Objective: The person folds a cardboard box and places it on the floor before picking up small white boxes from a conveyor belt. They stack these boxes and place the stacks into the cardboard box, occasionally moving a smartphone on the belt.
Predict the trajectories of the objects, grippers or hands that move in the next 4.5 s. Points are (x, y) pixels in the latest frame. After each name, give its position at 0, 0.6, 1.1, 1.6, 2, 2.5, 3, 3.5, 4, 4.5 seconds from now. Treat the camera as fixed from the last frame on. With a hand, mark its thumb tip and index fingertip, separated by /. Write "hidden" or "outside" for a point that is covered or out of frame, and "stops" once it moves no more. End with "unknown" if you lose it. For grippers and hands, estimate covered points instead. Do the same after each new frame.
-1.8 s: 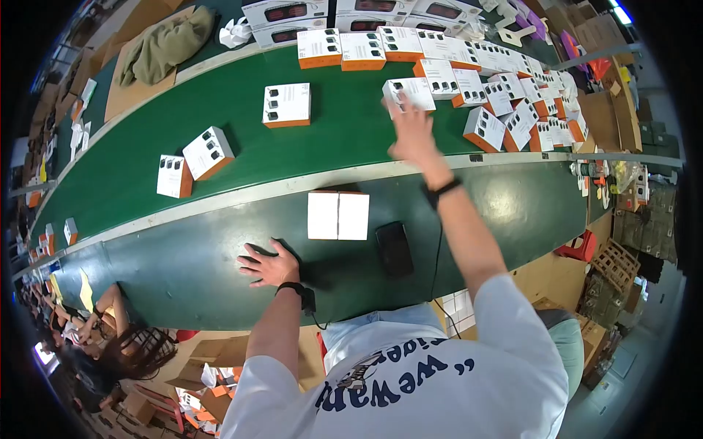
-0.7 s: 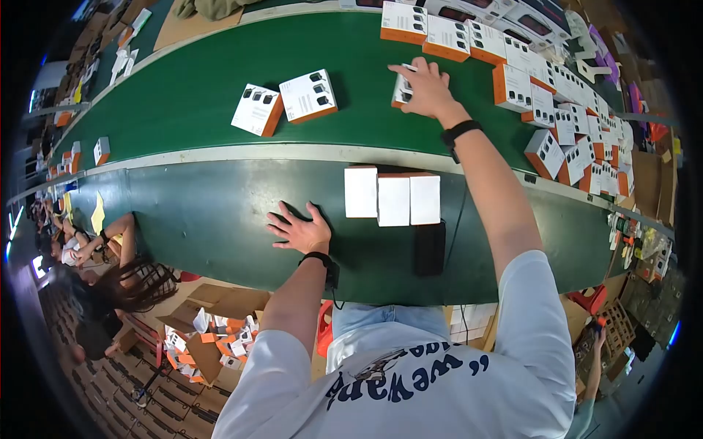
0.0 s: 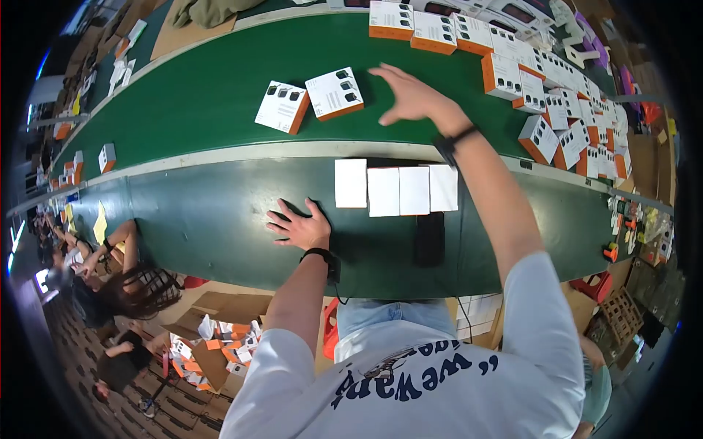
small white and orange box: (350, 183) (350, 183) (352, 183) (447, 341) (469, 335) (485, 334) (467, 343) (466, 342) (459, 335) hidden
small white and orange box: (383, 192) (383, 192) (373, 178) (449, 340) (464, 343) (485, 335) (470, 340) (471, 337) (468, 329) hidden
small white and orange box: (414, 190) (414, 190) (410, 194) (468, 372) (471, 362) (497, 343) (482, 338) (481, 329) (478, 325) hidden
small white and orange box: (443, 188) (443, 188) (433, 193) (472, 378) (469, 371) (501, 347) (490, 334) (487, 324) (488, 322) hidden
small white and orange box: (334, 93) (494, 174) (470, 190) (490, 391) (477, 379) (514, 351) (505, 331) (504, 323) hidden hidden
left hand: (305, 201)/(274, 202) (304, 200)/(272, 203) (360, 218)/(365, 166) (436, 372)/(480, 357) (464, 357)/(486, 347) (483, 349)/(502, 334) (465, 350)/(472, 332) (465, 347)/(469, 330) (446, 340)/(450, 334) (395, 313)/(387, 308)
right hand: (389, 124)/(371, 72) (490, 187)/(483, 140) (441, 220)/(447, 177) (454, 384)/(488, 375) (453, 377)/(476, 367) (494, 354)/(509, 343) (498, 344)/(499, 333) (497, 332)/(497, 321) (474, 330)/(471, 326) (439, 348)/(435, 348)

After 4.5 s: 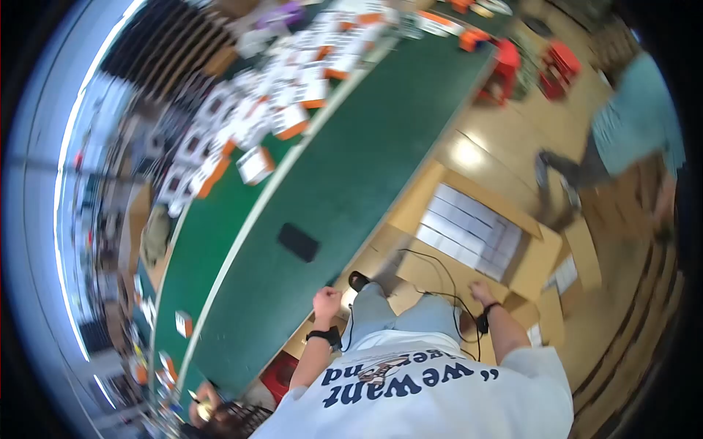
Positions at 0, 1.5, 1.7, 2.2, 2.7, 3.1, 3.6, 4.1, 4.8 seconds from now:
small white and orange box: (255, 165) (272, 141) (257, 154) (263, 251) (270, 244) (248, 220) (240, 230) (233, 233) (231, 237)
small white and orange box: (290, 121) (290, 121) (290, 121) (290, 121) (280, 125) (257, 213) (254, 214) (247, 222) (245, 224)
small white and orange box: (314, 88) (314, 88) (314, 88) (314, 88) (314, 88) (314, 88) (306, 97) (259, 210) (259, 210)
left hand: (337, 293)/(332, 295) (342, 342)/(348, 346) (340, 332)/(344, 335) (284, 261)/(251, 245) (284, 254)/(252, 238) (269, 224)/(237, 212) (265, 225)/(241, 217) stops
right hand: (467, 283)/(467, 287) (273, 143)/(271, 120) (270, 156)/(253, 141) (276, 227)/(262, 222) (286, 139)/(269, 124) (267, 185)/(250, 175) (310, 109)/(311, 85) (271, 185)/(251, 175) (251, 146)/(246, 129)

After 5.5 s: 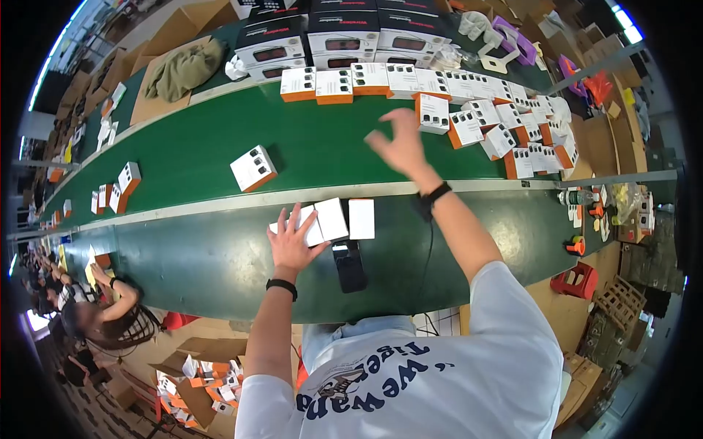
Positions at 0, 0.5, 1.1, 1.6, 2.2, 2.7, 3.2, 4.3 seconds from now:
small white and orange box: (282, 232) (281, 231) (284, 237) (272, 257) (411, 373) (441, 343) (435, 375) (423, 361)
small white and orange box: (309, 225) (308, 225) (305, 229) (300, 267) (417, 390) (448, 353) (446, 372) (434, 355)
small white and orange box: (332, 218) (332, 218) (328, 218) (322, 257) (417, 397) (449, 357) (454, 368) (445, 351)
small white and orange box: (361, 218) (361, 218) (357, 219) (347, 269) (418, 411) (453, 367) (466, 366) (454, 348)
small white and orange box: (433, 113) (404, 122) (377, 220) (377, 264) (426, 419) (460, 374) (476, 362) hidden
left hand: (327, 244)/(314, 214) (325, 245)/(312, 215) (301, 262)/(289, 210) (284, 281)/(283, 246) (404, 392)/(434, 385) (441, 360)/(461, 349) (441, 381)/(445, 364) outside/(464, 430)
right hand: (376, 147)/(391, 123) (408, 144)/(414, 121) (377, 246)/(369, 200) (353, 284)/(363, 259) (404, 414)/(431, 408) (444, 376)/(461, 363) (473, 374)/(475, 361) (418, 373)/(419, 370)

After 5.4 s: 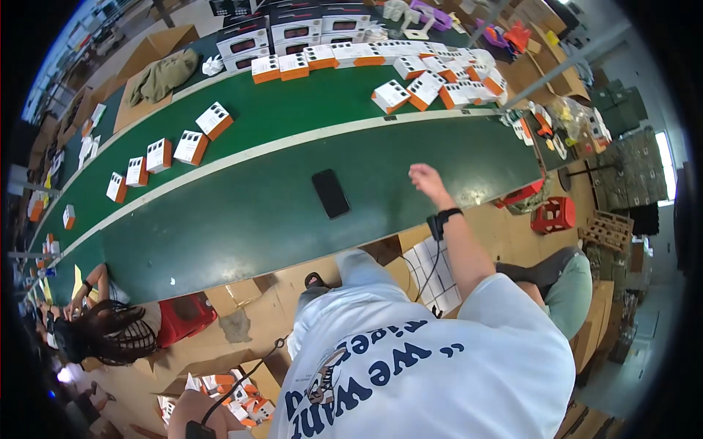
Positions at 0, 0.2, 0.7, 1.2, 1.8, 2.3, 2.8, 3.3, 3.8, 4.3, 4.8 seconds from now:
small white and orange box: (390, 97) (390, 97) (388, 101) (348, 138) (284, 159) (286, 159) (277, 156) (270, 152) (267, 151) (284, 189) (459, 322)
small white and orange box: (191, 147) (191, 147) (191, 147) (222, 131) (263, 173) (267, 176) (263, 171) (254, 166) (251, 165) (261, 194) (446, 308)
small white and orange box: (214, 120) (214, 120) (214, 120) (214, 120) (214, 120) (267, 103) (269, 137) (274, 138) (275, 133) (307, 179) (477, 331)
small white and orange box: (159, 155) (159, 155) (159, 155) (159, 155) (159, 155) (204, 122) (239, 177) (238, 181) (235, 180) (236, 200) (430, 293)
small white and orange box: (137, 171) (137, 171) (137, 171) (137, 171) (137, 171) (137, 171) (137, 171) (203, 136) (218, 187) (215, 207) (424, 280)
left hand: (217, 363)/(207, 341) (219, 311)/(207, 290) (109, 166)/(100, 157) (233, 137)/(206, 124) (264, 177)/(241, 149) (219, 129)/(187, 127) (248, 190)/(225, 164) (211, 139)/(184, 126) (236, 202)/(215, 168) (228, 219)/(226, 181) (424, 304)/(452, 279)
right hand: (409, 172)/(409, 169) (408, 122)/(412, 116) (390, 105)/(399, 85) (342, 138)/(351, 122) (276, 144)/(284, 137) (289, 108)/(269, 91) (301, 154)/(271, 134) (286, 175)/(281, 138) (288, 166)/(267, 131) (298, 210)/(296, 166) (440, 336)/(469, 313)

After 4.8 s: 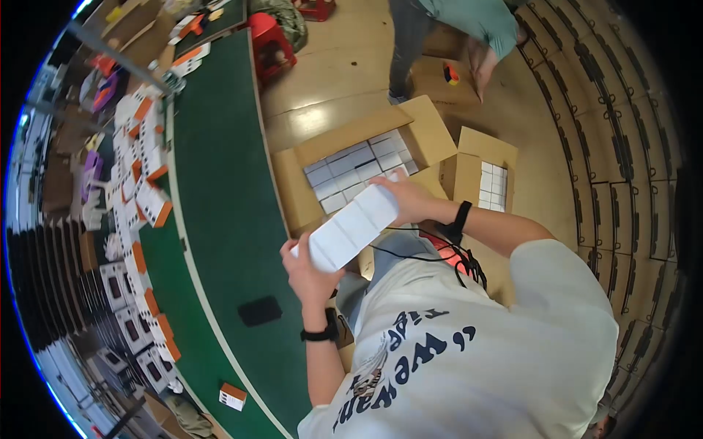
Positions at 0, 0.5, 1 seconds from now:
small white and orange box: (377, 205) (398, 138) (388, 113)
small white and orange box: (356, 224) (388, 151) (394, 129)
small white and orange box: (394, 182) (403, 116) (376, 93)
small white and orange box: (334, 244) (375, 165) (400, 146)
small white and orange box: (316, 256) (376, 113) (386, 118)
left hand: (339, 267)/(311, 235) (381, 174)/(361, 153) (410, 147)/(384, 149)
right hand: (393, 224)/(371, 184) (415, 151)/(396, 130) (401, 106)/(378, 106)

